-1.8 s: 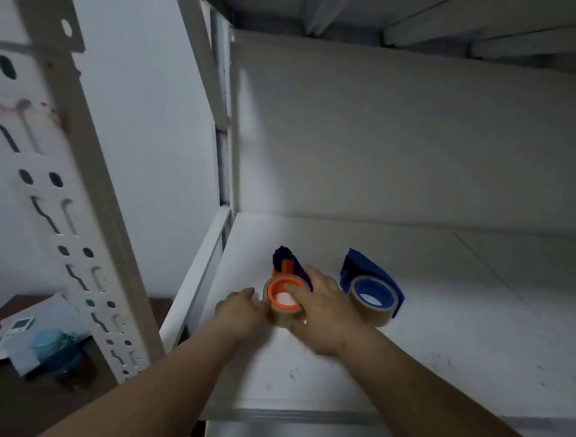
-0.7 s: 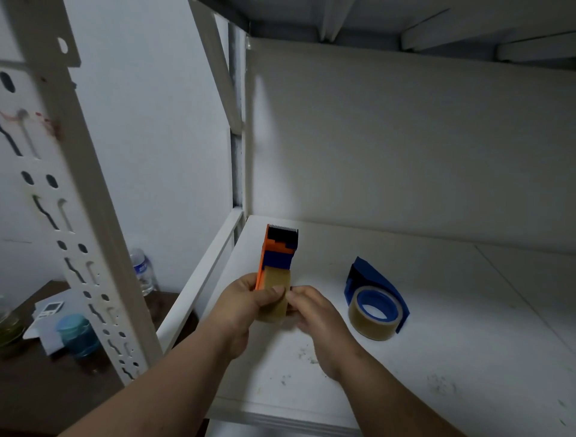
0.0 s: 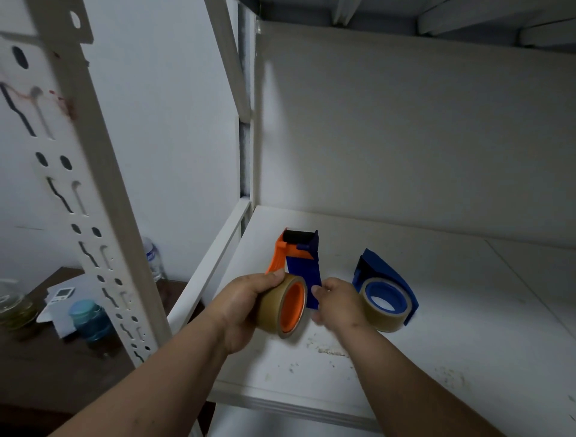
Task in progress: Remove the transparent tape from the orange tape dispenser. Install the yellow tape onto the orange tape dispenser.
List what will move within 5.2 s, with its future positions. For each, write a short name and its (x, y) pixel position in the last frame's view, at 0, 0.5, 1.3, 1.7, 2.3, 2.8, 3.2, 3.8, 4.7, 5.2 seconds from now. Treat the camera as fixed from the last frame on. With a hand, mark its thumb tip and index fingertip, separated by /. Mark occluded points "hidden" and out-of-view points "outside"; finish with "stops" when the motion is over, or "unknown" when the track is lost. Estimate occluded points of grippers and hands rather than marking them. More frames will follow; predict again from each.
orange and navy tape dispenser: (296, 266) (277, 244) (250, 257) (259, 240) (403, 259) outside outside outside outside outside
brownish transparent tape roll: (283, 305) (278, 283) (311, 284) (304, 284) (309, 285) stops
left hand: (287, 275)/(295, 284) (274, 248)/(285, 266) (246, 258)/(246, 258) (255, 244)/(262, 244) (395, 261)/(411, 273) outside outside outside outside outside
right hand: (315, 286)/(314, 298) (268, 281)/(271, 280) (306, 299)/(301, 283) (296, 288)/(292, 271) (406, 301)/(390, 289) outside outside outside outside outside

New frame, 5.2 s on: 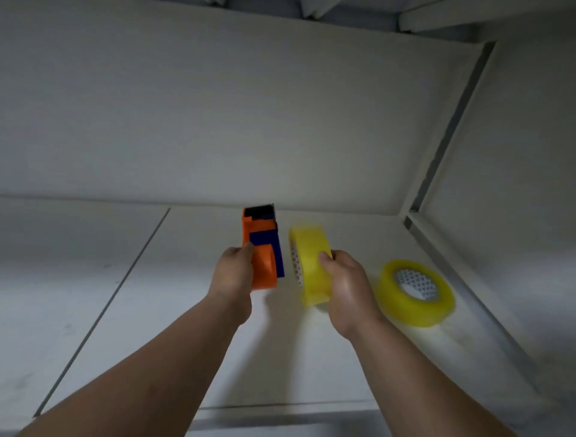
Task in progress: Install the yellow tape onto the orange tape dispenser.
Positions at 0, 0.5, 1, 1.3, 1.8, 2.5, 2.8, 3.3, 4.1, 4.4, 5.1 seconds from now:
orange and navy tape dispenser: (262, 245) (231, 271) (80, 316) outside outside outside outside outside outside outside outside
yellow tape roll: (311, 265) (267, 290) (105, 344) (13, 379) outside outside outside outside outside outside outside
left hand: (250, 245)/(257, 248) (210, 273)/(229, 274) (67, 306)/(108, 314) outside/(30, 329) outside outside outside outside outside outside outside
right hand: (317, 252)/(311, 257) (274, 292)/(267, 287) (84, 368)/(95, 351) outside outside outside outside outside outside outside outside

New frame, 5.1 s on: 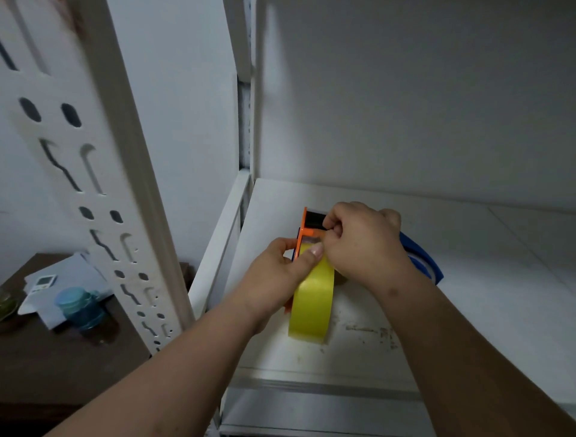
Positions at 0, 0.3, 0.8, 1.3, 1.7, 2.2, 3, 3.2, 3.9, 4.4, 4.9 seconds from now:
left hand: (320, 244)/(308, 243) (319, 237)/(309, 243) (316, 233)/(305, 243) (313, 225)/(316, 243) (322, 252)/(309, 230) (319, 248)/(306, 231) (319, 243)/(307, 227) (323, 246)/(311, 230) (323, 249)/(316, 233) (332, 249)/(318, 234) (339, 243)/(321, 232)
right hand: (329, 227)/(322, 224) (324, 222)/(325, 226) (329, 224)/(325, 229) (324, 223)/(323, 232) (322, 230)/(321, 238) (323, 222)/(319, 229) (332, 222)/(327, 226) (317, 217)/(318, 220) (331, 224)/(338, 225) (326, 223)/(334, 224) (332, 223)/(338, 222)

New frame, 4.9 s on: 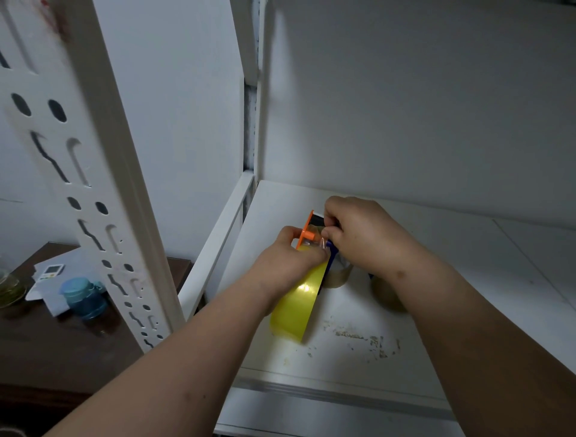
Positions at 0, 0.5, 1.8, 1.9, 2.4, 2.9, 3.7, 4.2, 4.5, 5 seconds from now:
orange and navy tape dispenser: (311, 234) (319, 236) (305, 239) (303, 239) (306, 242) (314, 248) (318, 245) (319, 243) (323, 240) (322, 246)
yellow tape roll: (298, 296) (302, 296) (313, 295) (313, 295) (314, 299) (311, 303) (307, 301) (306, 295) stops
left hand: (330, 247)/(314, 236) (334, 248)/(318, 238) (313, 265)/(301, 239) (313, 263)/(300, 237) (330, 269)/(302, 223) (326, 250)/(309, 232) (319, 246)/(319, 222) (324, 265)/(314, 227) (331, 249)/(319, 222) (323, 272)/(318, 229)
right hand: (324, 227)/(330, 226) (336, 230)/(340, 230) (321, 227)/(317, 224) (317, 234)/(316, 230) (323, 238)/(327, 240) (331, 218)/(338, 221) (343, 186)/(350, 191) (347, 176)/(352, 181) (355, 171)/(359, 174) (362, 156)/(361, 160)

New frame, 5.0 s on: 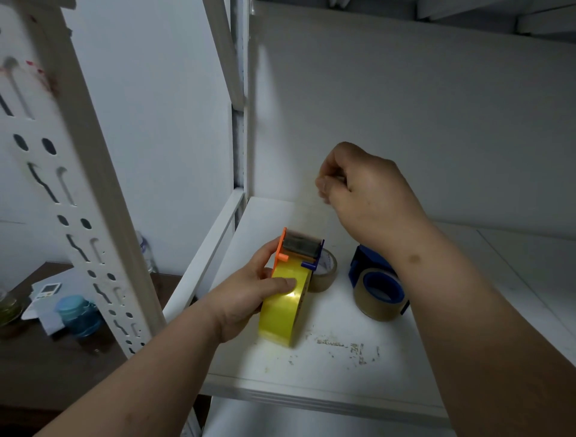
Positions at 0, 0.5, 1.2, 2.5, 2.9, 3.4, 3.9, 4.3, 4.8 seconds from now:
orange and navy tape dispenser: (297, 257) (291, 271) (288, 276) (280, 290) (276, 293) (274, 297) (271, 293) (279, 291) (276, 288)
yellow tape roll: (285, 302) (281, 310) (280, 314) (273, 321) (270, 323) (266, 329) (265, 325) (269, 323) (270, 319)
left hand: (297, 281)/(295, 241) (280, 296)/(284, 260) (279, 301)/(288, 275) (268, 314)/(281, 283) (264, 317)/(277, 284) (263, 321)/(275, 285) (264, 314)/(276, 282) (268, 310)/(278, 280) (268, 305)/(280, 282)
right hand: (322, 174)/(323, 177) (340, 181)/(335, 187) (298, 237)/(305, 259) (321, 217)/(322, 223) (300, 254)/(302, 258) (297, 263)/(303, 271) (285, 258)/(256, 261) (300, 265)/(276, 253) (318, 247)/(290, 253)

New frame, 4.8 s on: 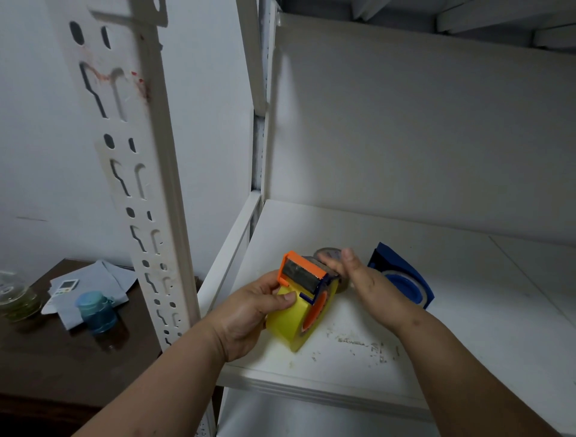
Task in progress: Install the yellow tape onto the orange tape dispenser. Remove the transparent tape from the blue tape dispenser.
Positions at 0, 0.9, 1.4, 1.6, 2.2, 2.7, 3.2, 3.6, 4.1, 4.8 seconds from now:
orange and navy tape dispenser: (302, 285) (298, 261) (290, 262) (288, 258) (287, 260) (272, 258) stops
yellow tape roll: (300, 314) (299, 311) (288, 304) (285, 298) (290, 298) (264, 284) stops
blue tape dispenser: (401, 274) (401, 274) (401, 274) (401, 274) (395, 254) (389, 263) (367, 265) (364, 266) (369, 254) (431, 269)
brownish transparent tape roll: (405, 290) (405, 290) (405, 290) (405, 290) (400, 281) (396, 274) (394, 281) (413, 277) (395, 271) (425, 284)
left hand: (297, 299)/(307, 279) (284, 251)/(282, 267) (290, 271)/(278, 266) (277, 270)/(276, 257) (288, 265)/(291, 245) (339, 267)/(342, 255) (367, 262)/(367, 269) (349, 257)/(354, 259) (345, 248)/(354, 251) (406, 259)/(420, 269)
right hand: (347, 245)/(315, 252) (306, 296)/(313, 273) (305, 282)/(317, 276) (299, 273)/(315, 267) (368, 264)/(369, 267) (393, 273)/(395, 274) (382, 281)/(375, 283) (407, 281)/(397, 274) (398, 289)/(383, 269) (444, 285)/(437, 283)

